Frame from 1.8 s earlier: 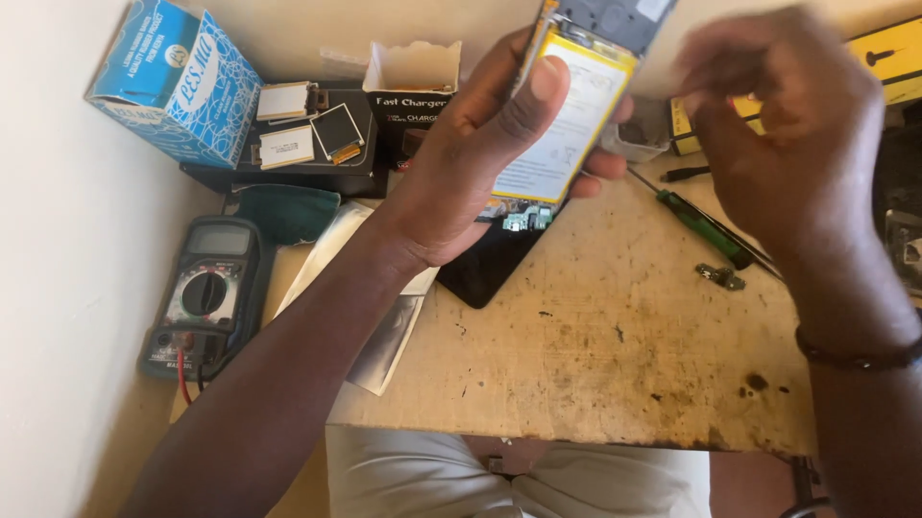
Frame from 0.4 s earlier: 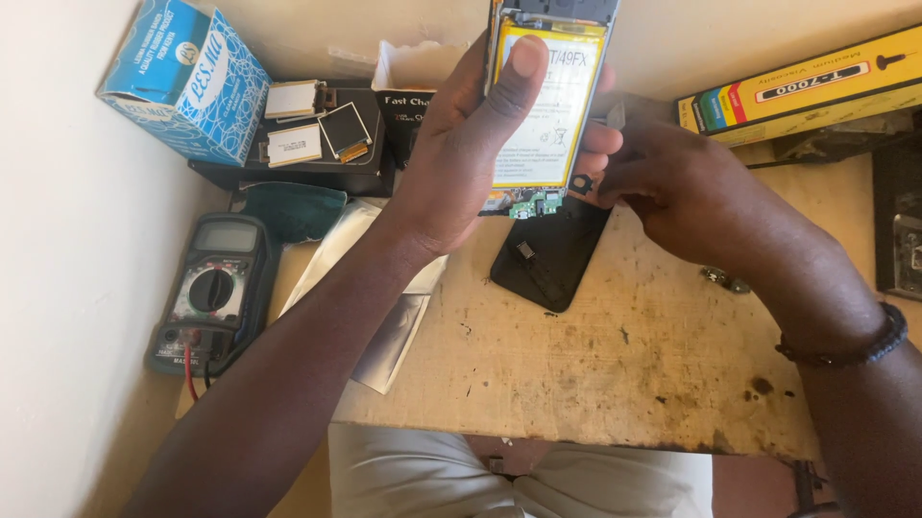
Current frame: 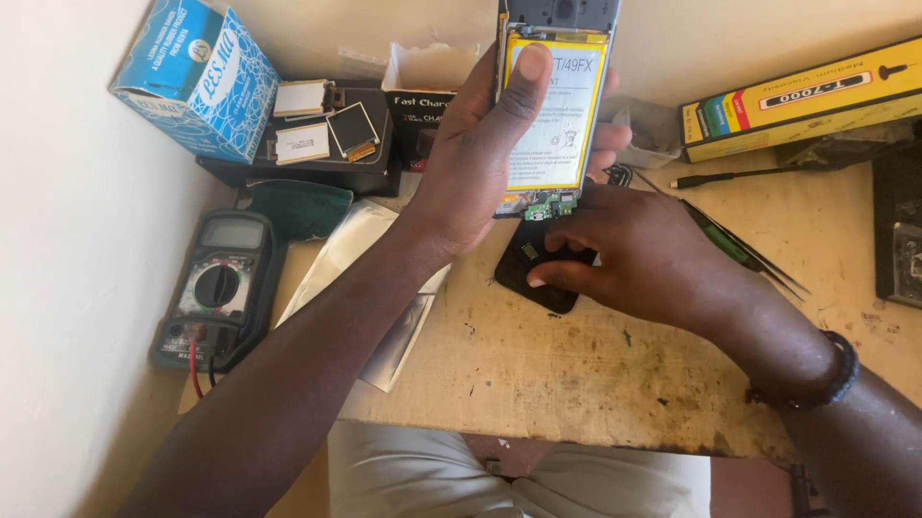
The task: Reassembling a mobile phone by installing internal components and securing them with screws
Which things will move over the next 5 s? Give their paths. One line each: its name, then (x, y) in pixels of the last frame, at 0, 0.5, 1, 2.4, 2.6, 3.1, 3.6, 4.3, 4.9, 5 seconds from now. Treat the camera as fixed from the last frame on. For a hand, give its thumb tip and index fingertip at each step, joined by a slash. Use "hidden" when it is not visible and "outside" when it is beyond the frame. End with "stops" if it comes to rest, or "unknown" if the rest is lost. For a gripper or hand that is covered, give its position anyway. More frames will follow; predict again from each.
opened phone with yellow-edged battery: (552, 101) (551, 99) (546, 99) (572, 93) (573, 93) (575, 100) stops
small black plastic speaker cover: (533, 259) (539, 261) (579, 265) (650, 147) (654, 145) (663, 135) (646, 150) (644, 149) (599, 188) (601, 185)
left hand: (533, 66)/(584, 56) (534, 66)/(579, 53) (515, 59)/(587, 59) (558, 199)/(581, 46) (558, 204)/(590, 65) (564, 202)/(593, 59) (572, 198)/(575, 58) (561, 176)/(596, 91) (545, 142)/(595, 68) (551, 139)/(593, 75)
right hand: (540, 277)/(559, 248) (551, 272)/(554, 253) (587, 272)/(589, 270) (577, 202)/(656, 140) (578, 207)/(663, 136) (628, 184)/(680, 125) (586, 211)/(654, 134) (582, 212)/(646, 131) (579, 200)/(588, 171) (577, 198)/(595, 169)

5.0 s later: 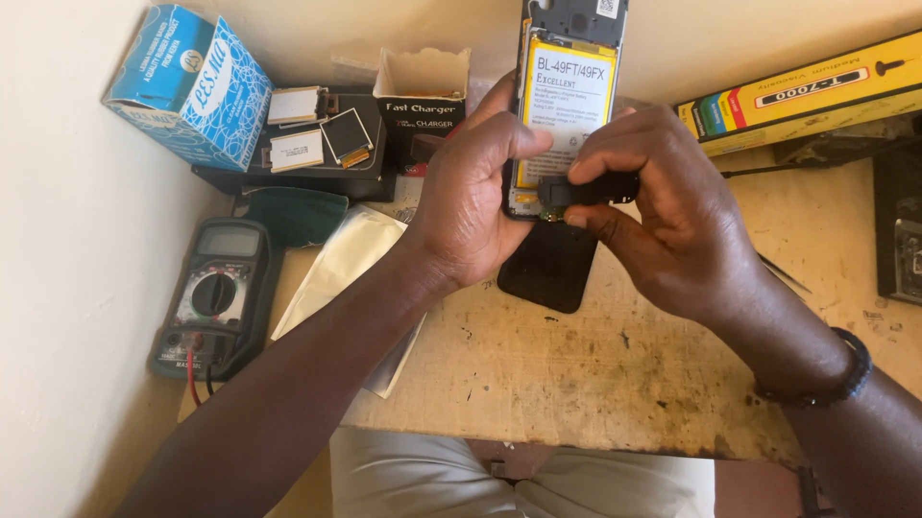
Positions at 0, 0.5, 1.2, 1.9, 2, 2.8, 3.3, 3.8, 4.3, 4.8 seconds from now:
opened phone with yellow-edged battery: (568, 101) (542, 97) (522, 91) (541, 103) (544, 103) (542, 101) (549, 91) stops
small black plastic speaker cover: (586, 189) (619, 126) (611, 119) (564, 181) (557, 195) (538, 205) (547, 197) stops
left hand: (540, 142)/(581, 77) (555, 113)/(552, 60) (542, 94)/(550, 43) (498, 54)/(598, 61) (498, 54)/(596, 62) (512, 67)/(591, 71) (529, 191)/(580, 50) (534, 200)/(580, 43) (521, 193)/(584, 48) (519, 210)/(583, 43)
right hand: (567, 201)/(584, 172) (637, 154)/(621, 99) (634, 185)/(611, 86) (593, 194)/(631, 181) (590, 202)/(624, 193) (583, 209)/(592, 233) (589, 192)/(593, 213) (560, 214)/(582, 182) (562, 209)/(580, 177) (585, 195)/(590, 161)

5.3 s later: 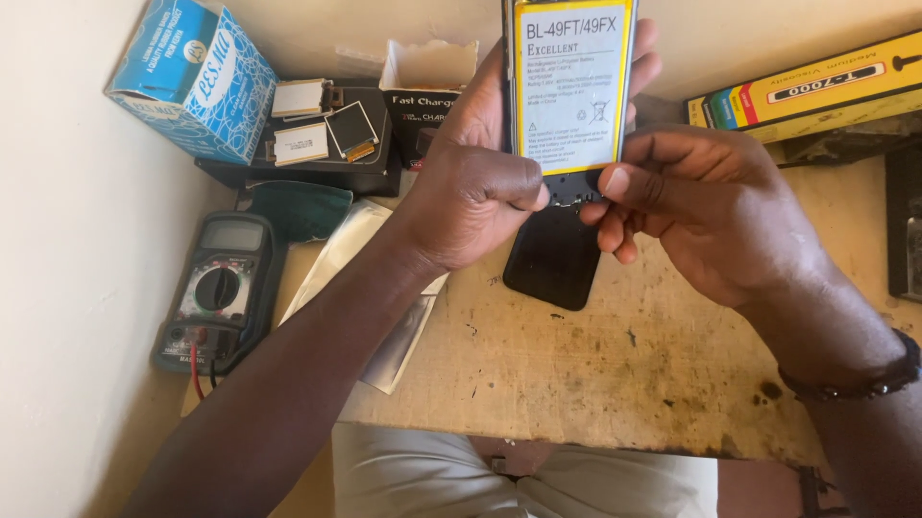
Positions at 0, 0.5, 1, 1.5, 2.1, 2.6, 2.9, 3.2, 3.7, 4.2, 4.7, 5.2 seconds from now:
opened phone with yellow-edged battery: (571, 79) (572, 72) (557, 72) (562, 91) (543, 80) (515, 67) (509, 63) (507, 64) (512, 63) (519, 65) (548, 91) (540, 91)
small black plastic speaker cover: (573, 187) (587, 177) (591, 179) (579, 195) (562, 186) (541, 168) (540, 161) (541, 158) (545, 161) (551, 164) (579, 196) (575, 192)
green-handled screwdriver: hidden hidden (710, 230) (721, 237) (692, 167) (661, 132) (698, 118) (686, 125) (659, 140) (743, 115) (781, 116) (770, 122)
left hand: (533, 207)/(594, 40) (563, 197)/(599, 29) (597, 204)/(641, 60) (569, 211)/(631, 97) (550, 203)/(614, 85) (535, 178)/(595, 60) (533, 172)/(588, 54) (537, 170)/(582, 51) (541, 173)/(588, 59) (546, 178)/(588, 61) (568, 211)/(621, 96) (561, 209)/(615, 96)
right hand: (609, 181)/(603, 193) (631, 180)/(608, 181) (634, 170)/(633, 180) (697, 219)/(715, 218) (703, 196)/(712, 178) (647, 146)/(673, 126) (661, 135)/(686, 91) (648, 136)/(692, 80) (623, 148)/(653, 111) (742, 117)/(794, 68) (805, 134)/(844, 91) (783, 142)/(831, 97)

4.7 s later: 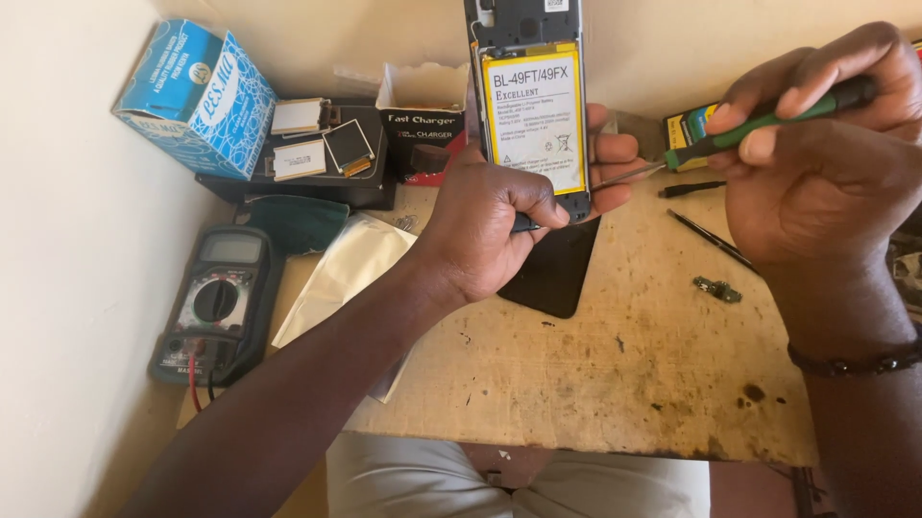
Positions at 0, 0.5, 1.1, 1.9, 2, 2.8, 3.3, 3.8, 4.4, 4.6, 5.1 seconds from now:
small black plastic speaker cover: (563, 207) (560, 204) (558, 202) (558, 201) (543, 206) (536, 207) stops
green-handled screwdriver: (746, 132) (736, 138) (729, 140) (735, 138) (733, 137) (734, 138) (729, 143) (727, 145) (724, 146) (722, 150) (687, 180)
left hand: (553, 221)/(600, 114) (547, 219)/(595, 114) (545, 216)/(593, 113) (548, 211)/(592, 103) (563, 175)/(594, 102) (447, 66)/(603, 102) (452, 71)/(599, 98) (456, 71)/(597, 102) (468, 69)/(595, 103) (472, 69)/(593, 109) (473, 78)/(578, 109)
right hand: (767, 148)/(800, 110) (749, 156)/(789, 115) (732, 157)/(781, 121) (746, 152)/(790, 109) (751, 154)/(791, 106) (752, 147)/(798, 109) (744, 159)/(792, 112) (740, 164)/(788, 118) (732, 173)/(784, 131) (729, 165)/(778, 145) (663, 171)/(711, 153)

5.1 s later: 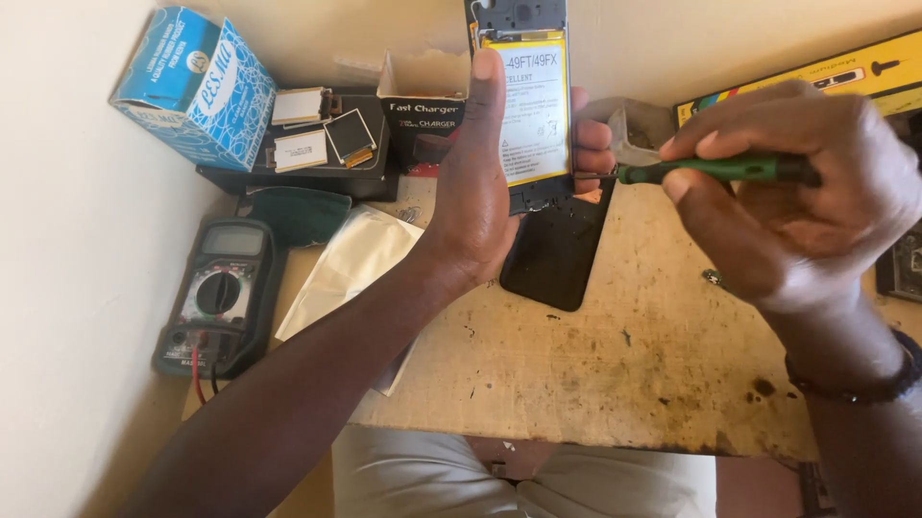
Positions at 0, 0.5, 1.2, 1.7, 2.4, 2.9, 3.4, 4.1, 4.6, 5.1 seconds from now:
opened phone with yellow-edged battery: (529, 101) (514, 90) (509, 86) (529, 108) (547, 140) (542, 148) (529, 165) (518, 140) (501, 132) (501, 133)
small black plastic speaker cover: (540, 194) (530, 182) (552, 165) (567, 195) (573, 232) (566, 243) (558, 253) (541, 235) (532, 225) (534, 223)
green-handled screwdriver: (699, 170) (680, 169) (680, 161) (700, 172) (669, 194) (673, 177) (653, 204) (726, 139) (648, 165) (648, 167)
left hand: (476, 63)/(586, 96) (471, 59)/(568, 83) (560, 186)/(568, 64) (566, 217)/(592, 109) (562, 238)/(603, 161) (551, 252)/(600, 162) (544, 260)/(589, 179) (535, 239)/(566, 164) (524, 228)/(557, 153) (527, 227)/(557, 150)
right hand: (674, 160)/(726, 141) (675, 146)/(673, 144) (676, 153)/(684, 132) (686, 138)/(707, 111) (665, 193)/(652, 146) (603, 199)/(644, 148) (598, 213)/(640, 190) (693, 112)/(739, 99) (624, 152)/(638, 155) (623, 156)/(638, 158)

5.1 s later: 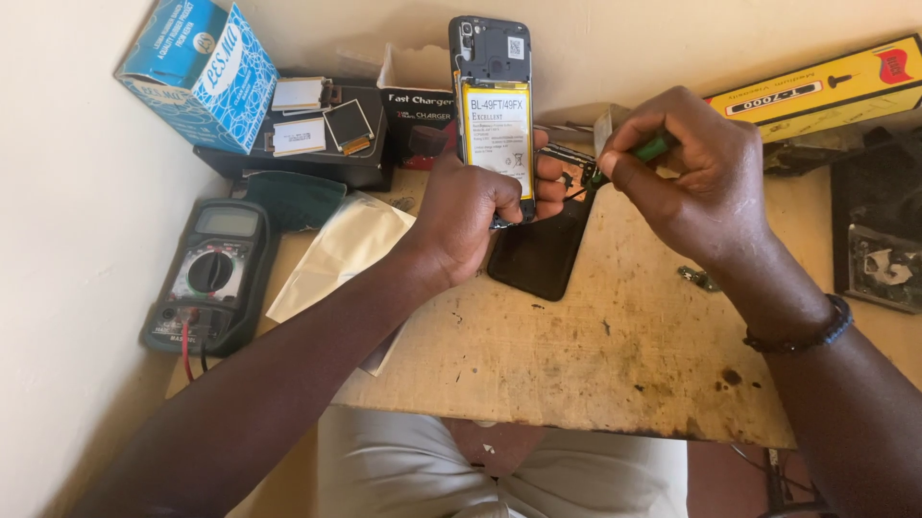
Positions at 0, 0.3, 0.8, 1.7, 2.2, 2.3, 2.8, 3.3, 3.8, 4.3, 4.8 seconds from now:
opened phone with yellow-edged battery: (494, 124) (503, 129) (530, 143) (541, 150) (540, 151) (538, 151) (542, 149) (537, 143) (528, 141) (529, 139) (522, 135)
small black plastic speaker cover: (523, 211) (529, 215) (536, 229) (542, 232) (541, 232) (540, 232) (540, 235) (533, 230) (527, 227) stops
green-handled screwdriver: (630, 160) (689, 127) (688, 144) (629, 173) (619, 177) (617, 178) (612, 206) (568, 238) (583, 238) (587, 239) (591, 225)
left hand: (516, 213)/(546, 143) (521, 219)/(558, 145) (533, 218)/(585, 158) (537, 214)/(594, 172) (534, 212)/(592, 167) (538, 214)/(594, 170) (550, 205)/(593, 162) (486, 109)/(571, 125) (474, 103)/(570, 146) (469, 101)/(569, 148) (464, 104)/(563, 129)
right hand: (606, 149)/(620, 150) (672, 104)/(700, 105) (683, 137)/(721, 103) (617, 177)/(650, 159) (611, 186)/(639, 163) (609, 190)/(637, 168) (592, 216)/(609, 205) (568, 238)/(586, 244) (559, 240)/(578, 224) (564, 237)/(589, 227) (574, 222)/(584, 205)

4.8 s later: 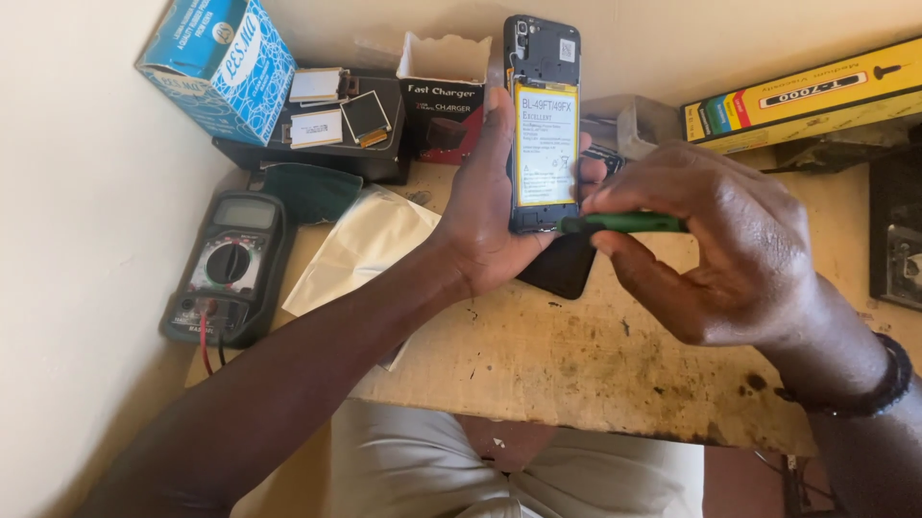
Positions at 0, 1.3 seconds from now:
opened phone with yellow-edged battery: (545, 128) (545, 108)
small black plastic speaker cover: (543, 219) (532, 200)
green-handled screwdriver: (617, 223) (728, 118)
left hand: (485, 95)/(587, 122) (505, 90)/(574, 111)
right hand: (598, 220)/(610, 202) (708, 89)/(745, 86)

